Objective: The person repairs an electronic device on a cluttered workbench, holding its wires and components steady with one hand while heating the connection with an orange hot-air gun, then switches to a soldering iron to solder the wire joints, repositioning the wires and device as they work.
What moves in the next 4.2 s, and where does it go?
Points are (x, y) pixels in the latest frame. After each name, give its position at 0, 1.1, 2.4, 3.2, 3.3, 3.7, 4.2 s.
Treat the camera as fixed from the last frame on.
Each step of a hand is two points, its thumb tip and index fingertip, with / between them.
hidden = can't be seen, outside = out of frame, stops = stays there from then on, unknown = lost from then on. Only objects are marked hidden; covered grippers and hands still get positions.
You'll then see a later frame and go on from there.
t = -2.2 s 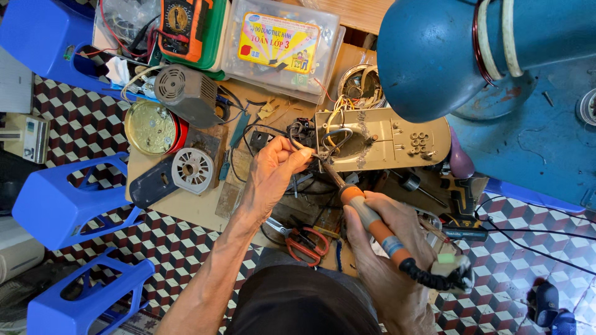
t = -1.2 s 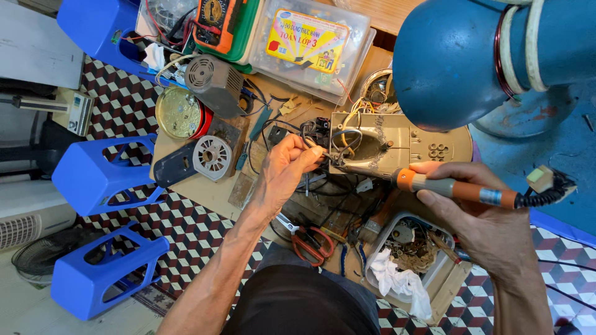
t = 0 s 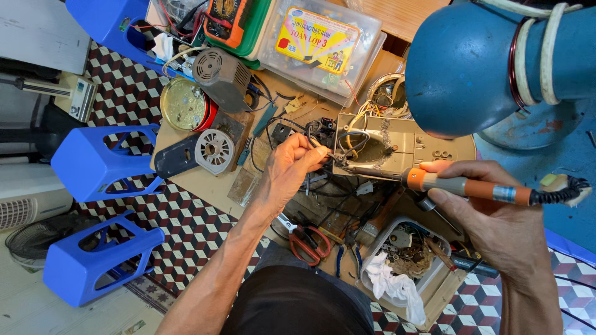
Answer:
orange and grey soldering iron: (447, 185) (410, 233) (363, 231) (373, 235) (370, 232) (366, 234) (359, 235)
black wire with beige sleeve: (317, 144) (319, 147) (327, 155) stops
left hand: (322, 148)/(318, 154) (324, 152)/(321, 156) (332, 160)/(331, 166) stops
right hand: (435, 194)/(443, 174) (396, 221)/(414, 220) (350, 220)/(372, 217) (362, 222)/(381, 225) (360, 222)/(379, 223) (355, 225)/(374, 224) (349, 226)/(371, 227)

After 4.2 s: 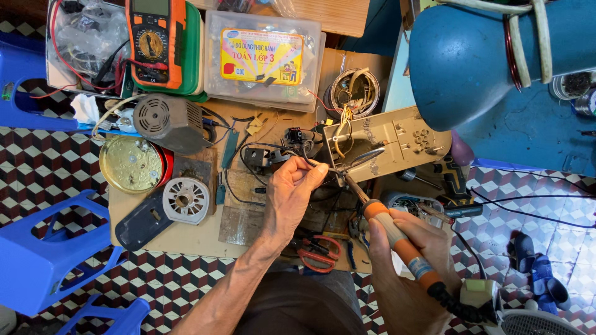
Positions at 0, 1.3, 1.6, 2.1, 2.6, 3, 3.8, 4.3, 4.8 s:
orange and grey soldering iron: (389, 231) (381, 235) (376, 237) (402, 218) (403, 211) (393, 199) (394, 218) (401, 222) (403, 224)
black wire with beige sleeve: (315, 163) (312, 162) (310, 162) (302, 161) (286, 165) stops
left hand: (321, 168)/(320, 172) (317, 167)/(315, 172) (315, 166)/(315, 170) (307, 167)/(308, 168) (292, 170)/(292, 172) stops
right hand: (376, 227)/(397, 219) (365, 229)/(389, 222) (362, 233)/(386, 225) (386, 216)/(409, 206) (387, 212)/(404, 198) (375, 202)/(394, 189) (378, 222)/(395, 204) (391, 229)/(407, 211) (394, 229)/(411, 212)

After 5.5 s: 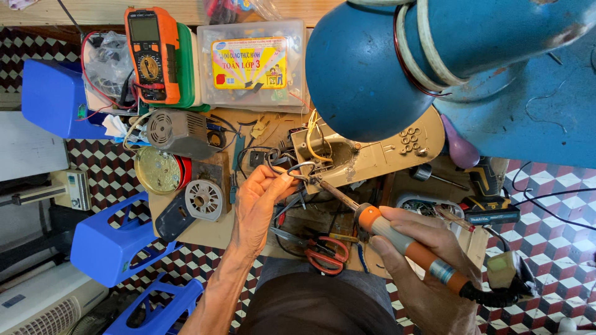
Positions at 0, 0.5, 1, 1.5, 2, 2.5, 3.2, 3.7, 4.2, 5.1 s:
orange and grey soldering iron: (390, 234) (390, 232) (388, 230) (397, 228) (394, 227) (397, 227) (397, 225) (399, 219) (405, 218) (411, 212)
black wire with beige sleeve: (279, 169) (280, 170) (281, 170) (281, 170) (281, 170) (281, 169) (282, 169) (284, 165) (284, 165) (292, 162)
left hand: (285, 176)/(290, 175) (285, 176)/(291, 176) (287, 176)/(293, 175) (287, 176)/(292, 175) (287, 175)/(292, 175) (287, 175)/(292, 174) (288, 175)/(292, 177) (290, 170)/(292, 172) (289, 170)/(291, 172) (297, 167)/(300, 169)
right hand: (379, 239)/(398, 221) (380, 239)/(397, 219) (377, 236)/(396, 219) (386, 234)/(406, 214) (386, 232)/(405, 215) (386, 232)/(403, 218) (388, 232)/(405, 217) (391, 225)/(403, 211) (394, 223)/(409, 209) (402, 217)/(415, 198)

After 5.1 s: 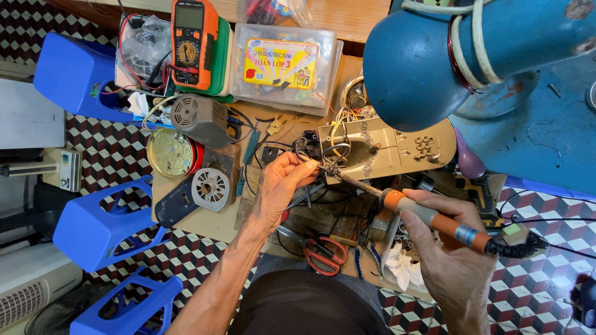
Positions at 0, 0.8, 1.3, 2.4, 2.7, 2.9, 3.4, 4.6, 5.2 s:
orange and grey soldering iron: (417, 212) (441, 210) (437, 208) (446, 159) (450, 158) (453, 155) (447, 154) (423, 191) (353, 234)
black wire with beige sleeve: (305, 158) (319, 152) (318, 152) (317, 153) (317, 153) (317, 153) (317, 153) (318, 155) (312, 157)
left hand: (310, 163)/(311, 166) (327, 155)/(324, 162) (326, 153)/(324, 161) (323, 156)/(322, 162) (323, 155)/(322, 162) (323, 155)/(322, 162) (323, 155)/(322, 162) (323, 158)/(321, 164) (317, 161)/(316, 168)
right hand: (408, 216)/(422, 200) (429, 223)/(431, 199) (430, 221)/(430, 199) (451, 156)/(447, 150) (453, 157)/(451, 148) (461, 153)/(456, 148) (453, 152)/(449, 146) (410, 200)/(422, 181) (335, 230)/(353, 214)

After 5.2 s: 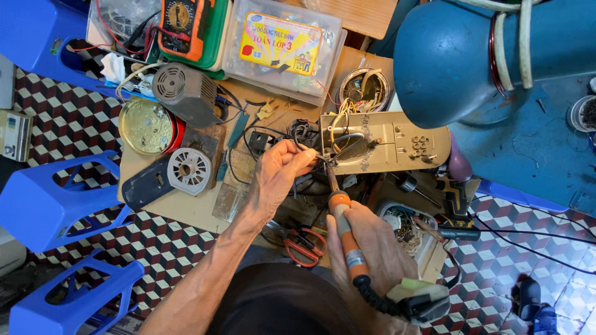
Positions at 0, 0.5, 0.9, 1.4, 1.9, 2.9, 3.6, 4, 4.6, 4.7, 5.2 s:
orange and grey soldering iron: (346, 228) (358, 242) (376, 217) (431, 182) (423, 175) (410, 193) (423, 160) (427, 158) (403, 236) (388, 230) (378, 225)
right hand: (326, 223)/(348, 208) (336, 244)/(348, 232) (363, 221)/(382, 207) (425, 192)/(432, 172) (419, 186)/(425, 166) (398, 201)/(406, 176) (420, 172)/(421, 152) (432, 171)/(433, 149) (387, 223)/(401, 220) (379, 224)/(394, 219) (365, 214)/(383, 212)

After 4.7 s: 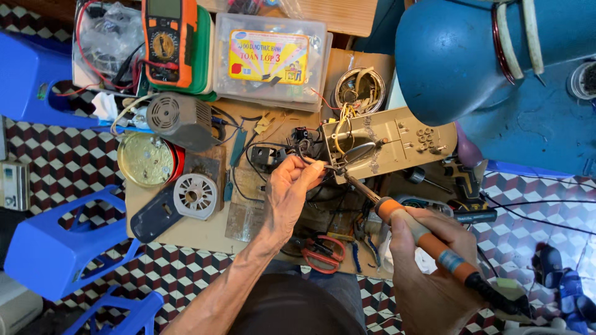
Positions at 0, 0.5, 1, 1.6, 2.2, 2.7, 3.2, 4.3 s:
orange and grey soldering iron: (412, 228) (401, 225) (379, 234) (382, 239) (382, 239) (396, 248) (412, 238) (468, 252)
black wire with beige sleeve: (311, 160) (308, 162) (305, 164) (305, 164) (304, 163) (301, 162) (297, 160) (307, 158)
left hand: (317, 166)/(319, 169) (313, 166)/(314, 171) (309, 170)/(312, 172) (310, 170)/(314, 172) (308, 170)/(312, 172) (306, 168)/(307, 171) (301, 167)/(303, 169) (311, 156)/(314, 160)
right hand: (401, 224)/(416, 216) (386, 216)/(403, 211) (369, 227)/(385, 218) (370, 234)/(391, 224) (373, 235)/(396, 227) (390, 240)/(412, 234) (414, 234)/(419, 234) (476, 253)/(479, 249)

